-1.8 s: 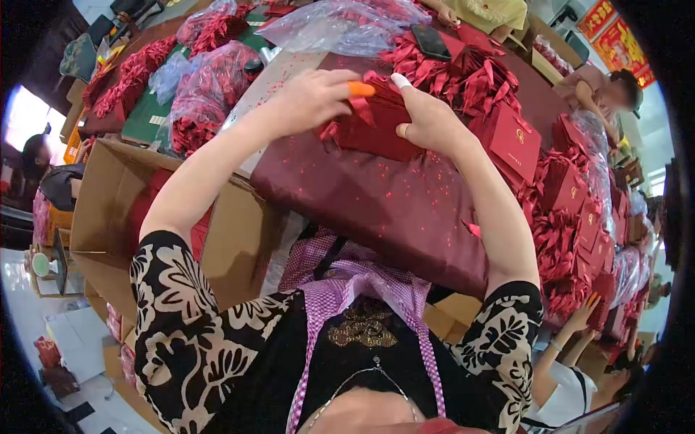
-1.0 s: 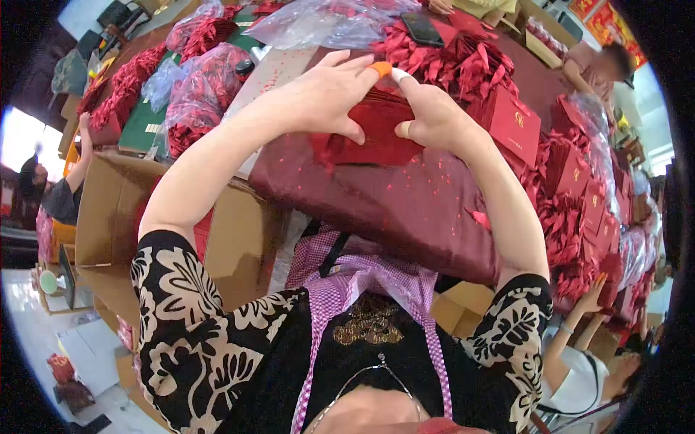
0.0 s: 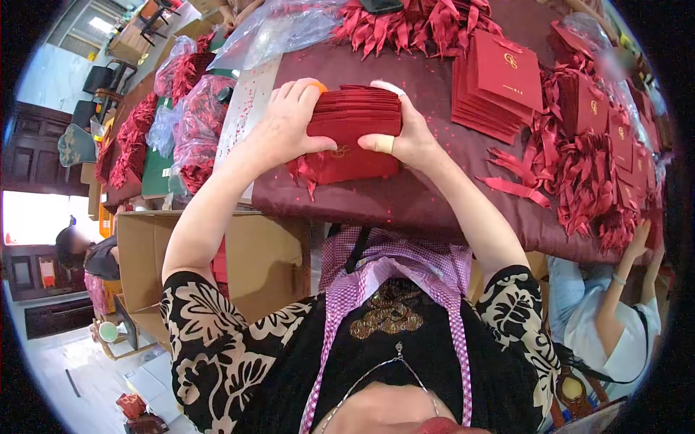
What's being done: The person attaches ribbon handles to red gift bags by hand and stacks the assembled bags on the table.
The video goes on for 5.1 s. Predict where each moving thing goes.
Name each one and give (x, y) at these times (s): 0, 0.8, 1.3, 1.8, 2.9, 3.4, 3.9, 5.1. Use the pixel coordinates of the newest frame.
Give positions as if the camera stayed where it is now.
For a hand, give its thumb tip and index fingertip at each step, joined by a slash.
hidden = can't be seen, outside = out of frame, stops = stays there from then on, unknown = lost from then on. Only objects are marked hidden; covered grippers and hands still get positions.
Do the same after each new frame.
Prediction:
stack of red gift bags: (350, 132) (347, 125) (289, 70) (300, 82) (291, 75) stops
purple-framed eyeglasses: hidden hidden hidden hidden hidden (562, 342) outside (293, 23)
left hand: (328, 140)/(324, 89) (324, 117)/(314, 91) (273, 45)/(268, 23) (296, 80)/(289, 63) (282, 53)/(277, 33) (294, 85)/(290, 66) (332, 168)/(340, 154) (348, 158)/(351, 145)
right hand: (361, 147)/(374, 85) (355, 118)/(362, 95) (300, 46)/(305, 39) (303, 65)/(308, 63) unknown

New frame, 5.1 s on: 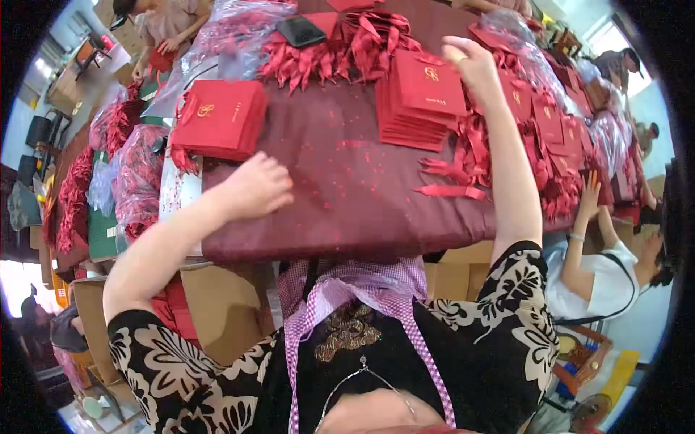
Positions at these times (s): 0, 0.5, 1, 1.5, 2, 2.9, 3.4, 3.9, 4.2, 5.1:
stack of red gift bags: (420, 98) (422, 97) (418, 105) (400, 116) (379, 118) (376, 121) (371, 139) (355, 142) (364, 154) (369, 135)
left hand: (289, 195)/(291, 182) (401, 67)/(374, 87) (408, 81)/(400, 87) (381, 100)/(379, 101) (351, 111)/(345, 92) (361, 143)/(344, 113) (342, 120)/(350, 118) (328, 130)/(341, 130) (331, 134)/(342, 136) (356, 120)/(340, 99)
right hand: (441, 49)/(441, 40) (444, 80)/(449, 94) (435, 98)/(437, 102) (423, 109)/(413, 109) (418, 124)/(399, 101) (425, 103)/(402, 101) (402, 121)/(392, 115) (412, 115)/(412, 94) (388, 125)/(399, 84) (404, 133)/(411, 99)

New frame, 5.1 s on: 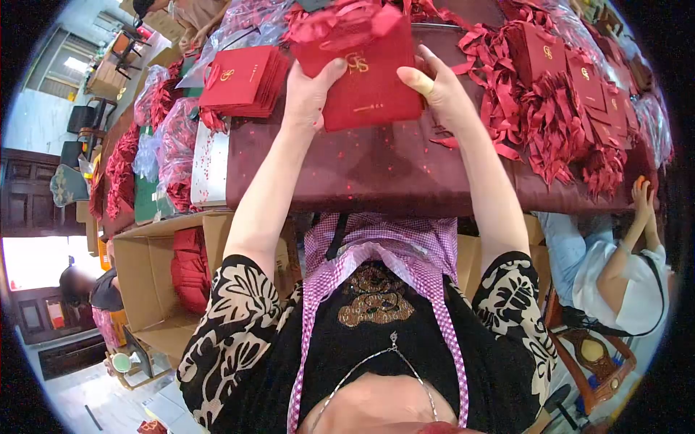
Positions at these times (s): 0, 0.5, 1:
stack of red gift bags: (364, 78) (382, 94) (371, 84)
left hand: (347, 63)/(335, 48) (365, 115)/(355, 80) (356, 70)/(349, 61)
right hand: (398, 72)/(415, 44) (428, 81)/(415, 78) (395, 93)/(397, 72)

